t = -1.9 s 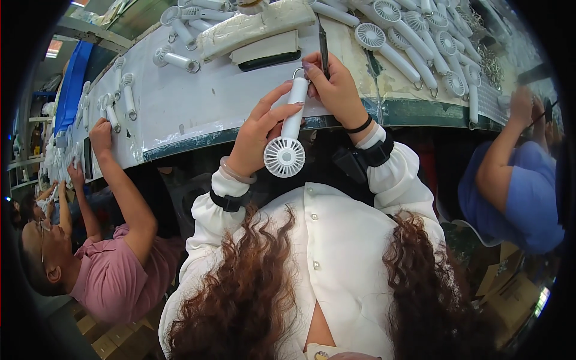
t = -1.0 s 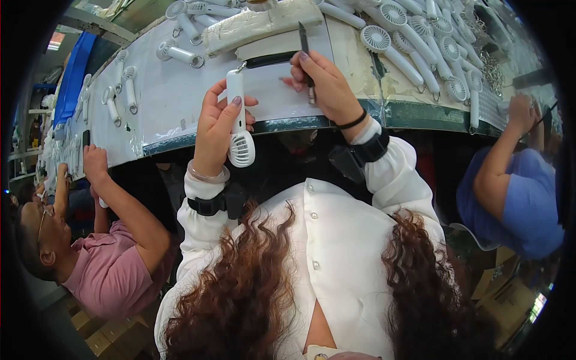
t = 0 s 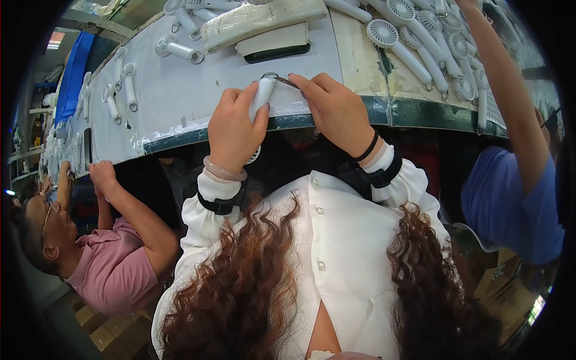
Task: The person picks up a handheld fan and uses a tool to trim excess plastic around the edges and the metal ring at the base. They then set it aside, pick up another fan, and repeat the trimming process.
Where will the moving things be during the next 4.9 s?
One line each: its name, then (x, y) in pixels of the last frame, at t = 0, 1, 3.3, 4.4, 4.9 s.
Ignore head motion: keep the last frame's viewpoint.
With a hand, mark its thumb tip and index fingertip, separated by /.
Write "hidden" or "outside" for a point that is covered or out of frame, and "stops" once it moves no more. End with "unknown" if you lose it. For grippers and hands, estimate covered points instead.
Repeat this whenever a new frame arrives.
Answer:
right hand: (311, 96)/(291, 77) (309, 104)/(281, 84) unknown

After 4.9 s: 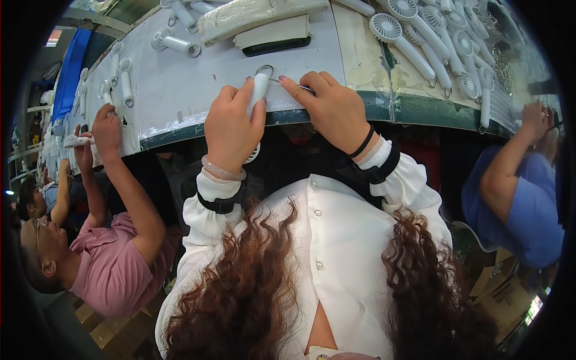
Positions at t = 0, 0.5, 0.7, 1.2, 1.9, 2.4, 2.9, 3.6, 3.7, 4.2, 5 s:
thin metal trimming knife: (297, 85) (298, 85) (299, 85) (296, 86) (306, 66) (298, 74) (301, 85) (298, 88) (297, 88) (298, 86) (311, 84)
right hand: (310, 100)/(282, 79) (314, 98)/(283, 78) (313, 98)/(283, 79) (307, 101)/(281, 80) (302, 79)/(297, 58) (296, 84)/(294, 65) (323, 97)/(304, 75) (318, 102)/(299, 77) (318, 103)/(298, 78) (326, 101)/(300, 76) (314, 93)/(314, 86)

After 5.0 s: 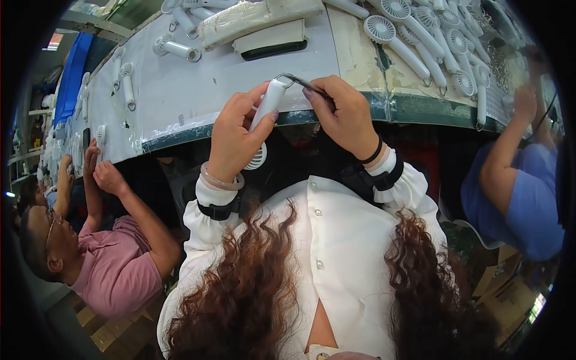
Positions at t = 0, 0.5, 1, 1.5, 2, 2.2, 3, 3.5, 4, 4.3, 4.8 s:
white handheld fan: (263, 117) (259, 115) (259, 115) (251, 109) (257, 109) (258, 110) (262, 113) (272, 115) (254, 121) (246, 79) (261, 66)
thin metal trimming knife: (308, 86) (301, 91) (303, 93) (310, 88) (303, 91) (302, 91) (319, 73) (325, 70) (301, 68) (291, 67) (334, 47)
left hand: (273, 115)/(269, 86) (269, 115)/(264, 85) (269, 115)/(264, 83) (262, 111)/(253, 80) (269, 113)/(258, 81) unknown
right hand: (311, 95)/(311, 88) (310, 98)/(311, 93) (308, 101)/(306, 101) (320, 95)/(317, 88) (311, 97)/(307, 88) (311, 98)/(307, 88) (320, 85)/(321, 78) (306, 82)/(304, 71) (293, 81)/(288, 77) (288, 81)/(287, 71) (319, 59)/(309, 53)

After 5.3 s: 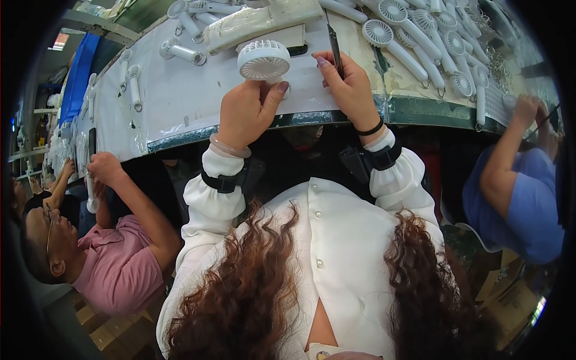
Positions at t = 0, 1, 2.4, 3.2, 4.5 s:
white handheld fan: (267, 70) (268, 69) (119, 111) (101, 98) (101, 98)
thin metal trimming knife: (336, 52) (336, 53) (341, 60) (338, 68) hidden
white handheld fan: (393, 48) (393, 48) (393, 48) (393, 48) (384, 56)
left hand: (285, 86)/(270, 84) (293, 101)/(269, 90) (127, 106)/(133, 104) (135, 69)/(137, 63) (270, 102)/(272, 94)
right hand: (320, 63)/(314, 58) (319, 65)/(314, 60) (324, 70)/(317, 67) (325, 77)/(319, 72) (390, 68)/(395, 53)

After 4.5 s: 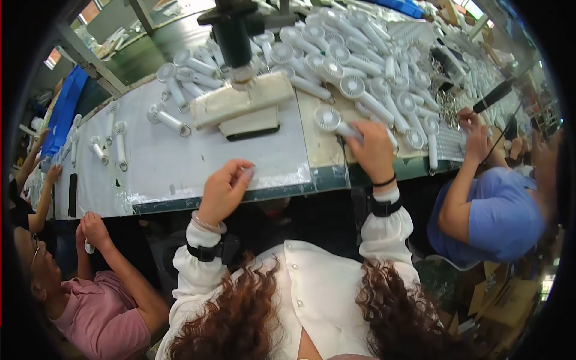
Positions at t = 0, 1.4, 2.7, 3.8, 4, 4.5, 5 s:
thin metal trimming knife: hidden (263, 169) (264, 168) (300, 156) (272, 171) (156, 164) (140, 128)
white handheld fan: (344, 128) (293, 148) (293, 148) (302, 144) (277, 157) (178, 154) (157, 111)
white handheld fan: (366, 99) (356, 106) (335, 130) (326, 131) (300, 145) (196, 142) (171, 102)
pair of white handheld fans: hidden hidden (327, 51) (269, 153) (246, 172) (155, 171) (136, 125)
left hand: (247, 175)/(248, 168) (281, 179)/(284, 177) (280, 177)/(286, 176) (302, 169)/(303, 144) (276, 185)/(281, 165) (165, 167)/(175, 167) (143, 122)/(155, 123)
right hand: (349, 136)/(353, 122) (354, 119)/(359, 101) (347, 73)/(348, 55) (322, 176)/(316, 132) (303, 194)/(292, 152) (197, 187)/(188, 150) (168, 132)/(171, 114)

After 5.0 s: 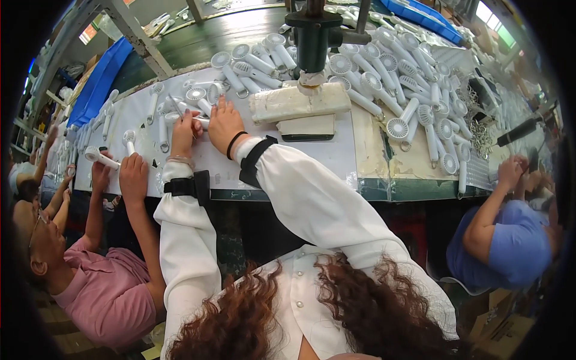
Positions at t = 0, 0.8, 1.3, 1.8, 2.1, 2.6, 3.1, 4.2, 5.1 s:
thin metal trimming knife: (183, 115) (245, 162) (252, 167) (261, 171) (260, 169) (263, 174) (273, 198) (218, 134) (260, 149)
white handheld fan: (217, 94) (232, 109) stops
pair of white handheld fans: (178, 112) (186, 120) stops
pair of white handheld fans: hidden (352, 87) (352, 87) (340, 76) (341, 76) (361, 93) (299, 157) (222, 145) (212, 142)
white handheld fan: (403, 120) (403, 120) (403, 120) (403, 120) (403, 120) (403, 120) (403, 120) (403, 120) (338, 149)
left hand: (187, 109)/(199, 113) (260, 169)/(269, 169) (268, 171)/(275, 171) (272, 174)/(276, 173) (273, 173)/(277, 172) (274, 175)/(278, 173) (286, 189)/(290, 185) (228, 135)/(235, 130) (271, 159)/(280, 156)
right hand: (212, 124)/(217, 106) (418, 128)/(438, 114) (354, 76)/(364, 51) (343, 98)/(335, 67) (343, 96)/(350, 63) (352, 115)/(374, 74) (314, 169)/(292, 135) (341, 168)/(335, 150) (333, 174)/(331, 149)

